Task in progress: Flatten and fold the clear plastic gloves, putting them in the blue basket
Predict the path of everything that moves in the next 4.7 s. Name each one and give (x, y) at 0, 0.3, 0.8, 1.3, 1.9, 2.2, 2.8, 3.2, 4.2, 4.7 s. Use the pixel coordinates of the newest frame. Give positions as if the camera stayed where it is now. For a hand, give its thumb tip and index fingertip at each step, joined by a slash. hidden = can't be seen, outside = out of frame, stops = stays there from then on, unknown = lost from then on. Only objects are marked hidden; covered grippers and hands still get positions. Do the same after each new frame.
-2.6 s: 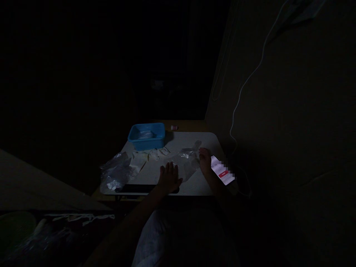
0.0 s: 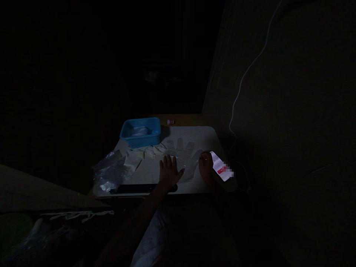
left hand: (183, 169)/(174, 157) (184, 170)/(173, 157) (183, 169)/(172, 157) (177, 164)/(170, 154) (167, 160)/(163, 152) (165, 161)/(160, 155) (166, 162)/(165, 158) (168, 162)/(165, 156) stops
right hand: (201, 159)/(200, 156) (190, 169)/(183, 166) (186, 172)/(180, 167) (184, 170)/(183, 160) (189, 171)/(186, 161) (202, 168)/(200, 160) (199, 163)/(196, 156) (202, 163)/(199, 157) (197, 166)/(193, 160) (196, 166)/(194, 160)

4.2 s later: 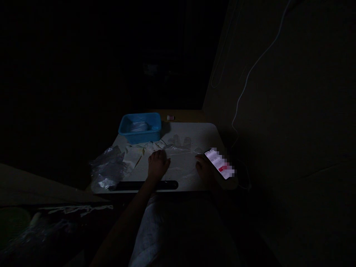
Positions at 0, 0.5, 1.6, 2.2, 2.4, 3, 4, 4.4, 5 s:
left hand: (169, 159)/(164, 151) (169, 159)/(164, 151) (168, 158)/(164, 152) (168, 159)/(164, 152) (168, 158)/(164, 152) (169, 158)/(165, 152) (170, 161)/(170, 157) (171, 161)/(171, 152) (171, 162)/(172, 155)
right hand: (198, 163)/(194, 157) (197, 163)/(194, 158) (197, 159)/(197, 150) (196, 158)/(194, 147) (193, 161)/(192, 147) (185, 169)/(180, 156) (186, 167)/(181, 160) stops

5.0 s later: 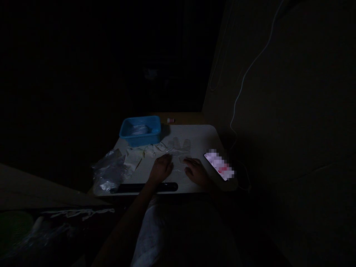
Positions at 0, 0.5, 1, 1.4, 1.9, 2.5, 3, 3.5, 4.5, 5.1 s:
left hand: (172, 164)/(172, 157) (173, 165)/(173, 159) (174, 167)/(175, 160) (174, 168)/(176, 160) (176, 168)/(177, 158) (173, 165)/(175, 158) (165, 186)/(178, 177) (174, 177)/(179, 174) (172, 176)/(174, 177) (176, 182)/(178, 168)
right hand: (186, 169)/(181, 161) (186, 169)/(181, 162) (193, 165)/(188, 162) (195, 163)/(190, 156) (191, 162)/(191, 152) (195, 162)/(192, 153) (200, 171)/(195, 162) (201, 174)/(194, 166) (198, 169)/(195, 160) (196, 170)/(192, 168)

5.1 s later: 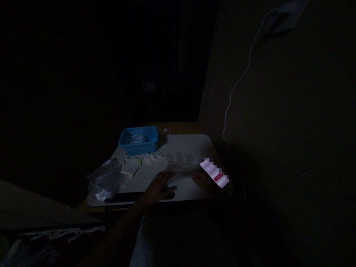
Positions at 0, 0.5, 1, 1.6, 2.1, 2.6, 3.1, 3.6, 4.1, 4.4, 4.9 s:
left hand: (173, 190)/(175, 176) (167, 171)/(167, 175) (166, 167)/(166, 167) (165, 174)/(165, 168) (170, 178)/(168, 168) unknown
right hand: (193, 178)/(188, 176) (190, 169)/(190, 174) (192, 172)/(190, 168) (194, 171)/(192, 164) (194, 172)/(191, 165) (194, 172)/(192, 166) (194, 174)/(191, 168) (195, 175)/(190, 174) stops

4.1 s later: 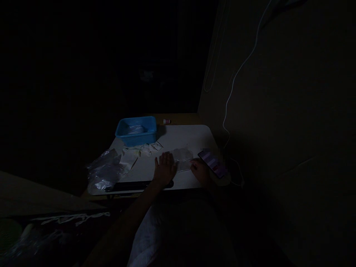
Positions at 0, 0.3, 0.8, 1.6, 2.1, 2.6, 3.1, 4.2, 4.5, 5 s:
right hand: (193, 166)/(189, 162) (193, 166)/(188, 163) (194, 166)/(189, 164) (179, 174)/(179, 162) (181, 168)/(183, 157) (176, 165)/(177, 155) (179, 161)/(184, 152) stops

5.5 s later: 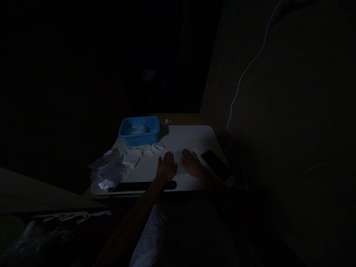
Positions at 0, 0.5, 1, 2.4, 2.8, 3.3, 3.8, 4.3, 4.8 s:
right hand: (180, 161)/(181, 152) (186, 158)/(187, 151) (206, 162)/(213, 154) (196, 162)/(198, 154) (195, 165)/(196, 158) (194, 165)/(195, 157) (185, 165)/(183, 158) stops

